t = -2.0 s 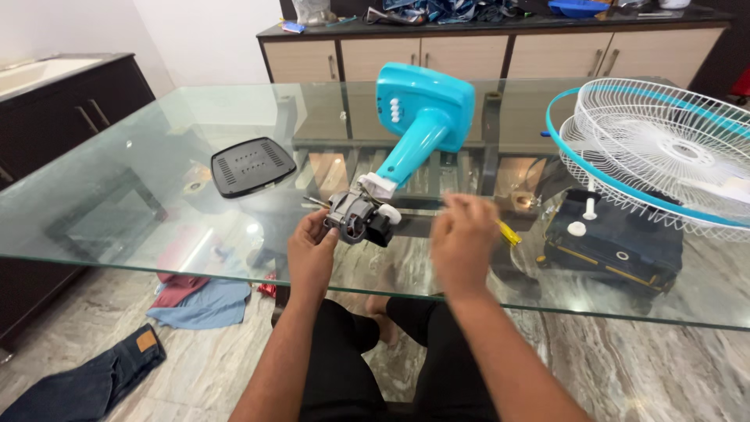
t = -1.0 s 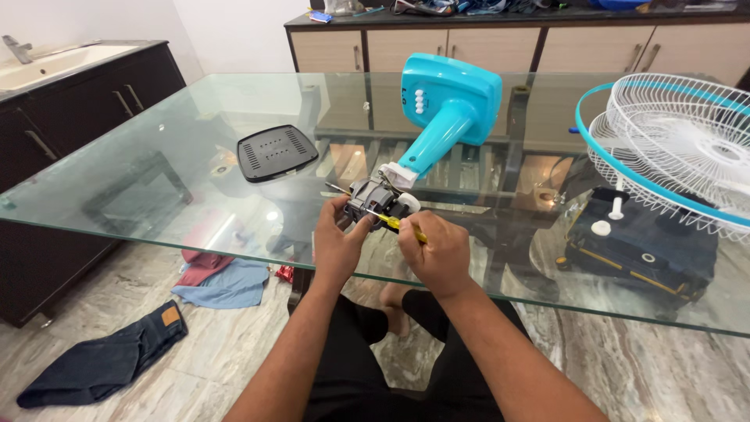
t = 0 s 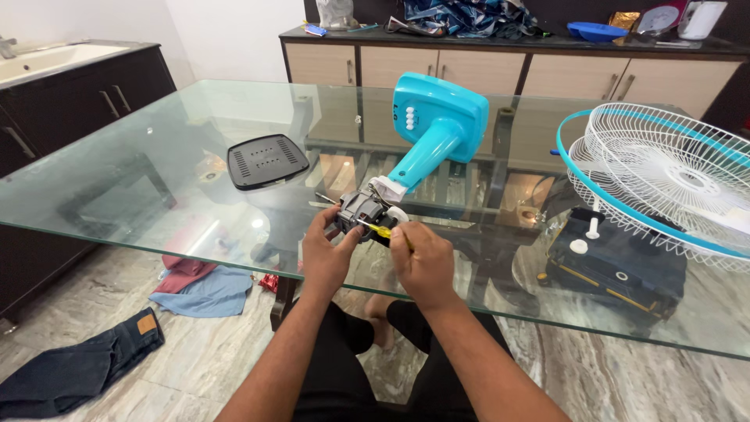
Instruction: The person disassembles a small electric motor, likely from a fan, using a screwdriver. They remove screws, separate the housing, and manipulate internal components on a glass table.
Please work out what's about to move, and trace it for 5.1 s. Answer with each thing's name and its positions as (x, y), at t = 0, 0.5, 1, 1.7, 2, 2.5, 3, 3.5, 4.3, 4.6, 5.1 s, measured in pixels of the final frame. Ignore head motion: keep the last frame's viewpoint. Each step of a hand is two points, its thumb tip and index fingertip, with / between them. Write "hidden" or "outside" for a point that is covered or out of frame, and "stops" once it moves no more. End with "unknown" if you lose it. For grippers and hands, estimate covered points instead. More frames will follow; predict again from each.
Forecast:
right hand: (395, 228)/(396, 233) (395, 228)/(399, 233) (392, 228)/(396, 228) (389, 236)/(399, 234) (390, 226)/(394, 231) (384, 241)/(395, 236) (395, 235)/(394, 231) (384, 242)/(393, 236) (379, 244)/(388, 238) (379, 241)/(387, 240) (386, 246)/(390, 237)

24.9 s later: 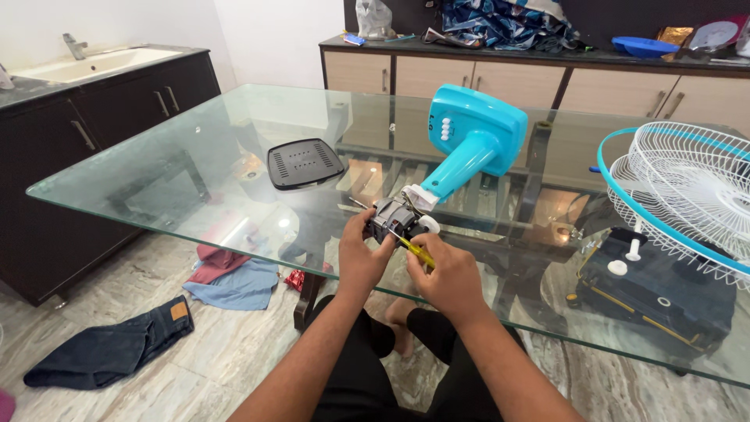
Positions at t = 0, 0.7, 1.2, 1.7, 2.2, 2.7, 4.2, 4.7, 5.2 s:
yellow-handled screwdriver: (414, 247) (408, 244) (417, 232) (492, 215) (481, 228) hidden (474, 238) stops
turquoise fan stand with exposed motor: (455, 169) (455, 168) (454, 167) (456, 163) (457, 166) (456, 165) (492, 177) (487, 177) (485, 173)
left hand: (391, 235)/(374, 211) (391, 235)/(373, 212) (391, 235)/(370, 210) (393, 224)/(377, 206) (395, 226)/(376, 208) (396, 231)/(372, 206) (415, 255)/(416, 203) (435, 244)/(398, 188) (432, 239)/(402, 193)
right hand: (408, 252)/(415, 240) (410, 250)/(412, 240) (419, 238)/(423, 230) (462, 232)/(470, 212) (465, 247)/(466, 224) (453, 244)/(451, 228) (400, 252)/(450, 211) (405, 254)/(446, 208) (410, 253)/(448, 203)

